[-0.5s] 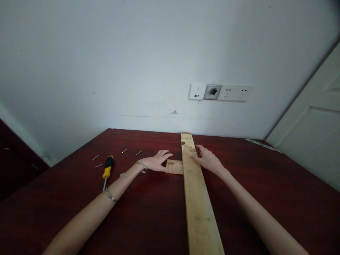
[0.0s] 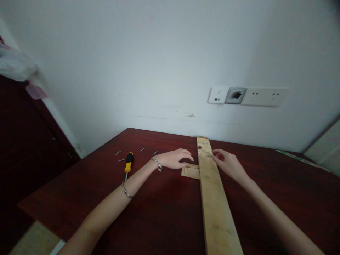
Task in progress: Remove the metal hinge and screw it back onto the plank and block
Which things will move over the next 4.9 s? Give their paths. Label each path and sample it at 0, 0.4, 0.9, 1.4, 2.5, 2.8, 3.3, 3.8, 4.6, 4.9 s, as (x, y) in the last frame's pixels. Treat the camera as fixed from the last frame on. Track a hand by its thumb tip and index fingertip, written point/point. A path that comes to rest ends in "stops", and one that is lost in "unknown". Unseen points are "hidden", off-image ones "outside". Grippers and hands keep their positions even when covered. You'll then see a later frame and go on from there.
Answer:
small metal hinge: (142, 174) (142, 174) (142, 174) (143, 175) (149, 169) (173, 156) (208, 148) (204, 151) (194, 143) (194, 143)
left hand: (187, 165)/(193, 163) (164, 157)/(167, 155) (141, 182)/(140, 171) (143, 182)/(142, 173) (148, 174)/(149, 166) (172, 162)/(174, 153) (205, 156)/(208, 145) (201, 157)/(205, 148) (192, 150)/(195, 141) (192, 149)/(195, 140)
right hand: (214, 156)/(212, 154) (197, 162)/(194, 161) (163, 176)/(158, 177) (169, 180)/(165, 182) (182, 176)/(176, 176) (195, 164)/(189, 161) (217, 147)/(210, 142) (208, 151)/(202, 148) (201, 144)/(195, 143) (197, 145)/(193, 145)

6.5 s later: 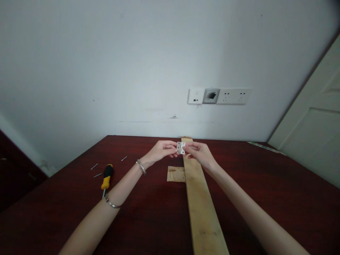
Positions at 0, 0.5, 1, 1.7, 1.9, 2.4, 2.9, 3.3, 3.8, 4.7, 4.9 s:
small metal hinge: (181, 148) (180, 148) (180, 148) (179, 147) (180, 148) (180, 148) (181, 149) (180, 148) (177, 147) (172, 145) (174, 145)
left hand: (179, 151)/(180, 148) (180, 150)/(179, 149) (179, 149)/(178, 149) (178, 149)/(179, 150) (177, 149)/(179, 150) (179, 149)/(180, 151) (182, 149)/(180, 149) (181, 148)/(179, 147) (179, 146)/(177, 145) (173, 146)/(173, 144) (175, 148)/(174, 146)
right hand: (181, 148)/(182, 148) (181, 147)/(183, 147) (181, 149)/(183, 147) (179, 152)/(177, 143) (179, 157)/(176, 142) (180, 156)/(178, 142) (179, 157)/(178, 143) (179, 155)/(178, 144) (176, 154)/(175, 141) (173, 153)/(171, 140) (174, 152)/(173, 140)

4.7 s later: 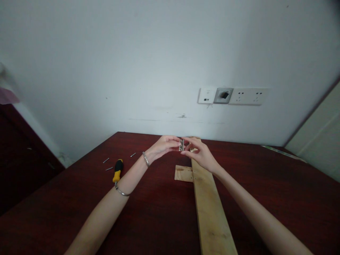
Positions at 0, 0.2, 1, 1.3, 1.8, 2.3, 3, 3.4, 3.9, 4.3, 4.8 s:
small metal hinge: (182, 145) (183, 144) (185, 146) (184, 148) (185, 150) (184, 152) (182, 151) (182, 151) (186, 151) (182, 155) (180, 154)
left hand: (183, 145)/(182, 143) (184, 148)/(183, 146) (185, 146)/(185, 146) (182, 149)/(181, 149) (183, 152)/(182, 151) (185, 153)/(184, 153) (182, 150)/(183, 152) (182, 150)/(182, 151) (182, 149)/(181, 154) (184, 153)/(183, 155) (180, 153)/(181, 155)
right hand: (182, 152)/(180, 139) (183, 152)/(182, 139) (184, 153)/(182, 141) (181, 154)/(179, 140) (188, 154)/(185, 143) (184, 155)/(182, 147) (183, 159)/(178, 145) (183, 159)/(179, 145) (184, 157)/(182, 145) (181, 162)/(176, 149) (182, 162)/(177, 147)

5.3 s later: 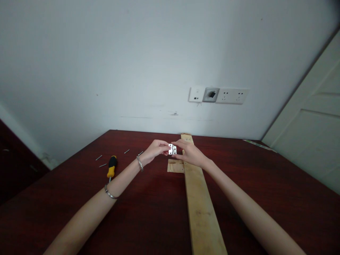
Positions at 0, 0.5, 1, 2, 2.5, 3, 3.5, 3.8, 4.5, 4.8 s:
small metal hinge: (172, 149) (172, 151) (171, 152) (180, 148) (192, 148) (191, 152) (185, 157) (183, 161) (183, 166) (183, 166)
left hand: (172, 149)/(172, 150) (172, 151)/(171, 152) (171, 152)/(170, 153) (169, 146)/(169, 150) (171, 172)/(174, 156) (171, 177)/(176, 159) (173, 172)/(176, 157) (176, 167)/(178, 157) (181, 173)/(180, 164) (181, 172)/(181, 164)
right hand: (173, 156)/(169, 145) (172, 157)/(169, 147) (172, 157)/(169, 148) (179, 152)/(179, 144) (191, 149)/(193, 148) (189, 155)/(191, 155) (186, 162)/(185, 154) (184, 167)/(183, 158) (184, 172)/(181, 163) (184, 172)/(181, 163)

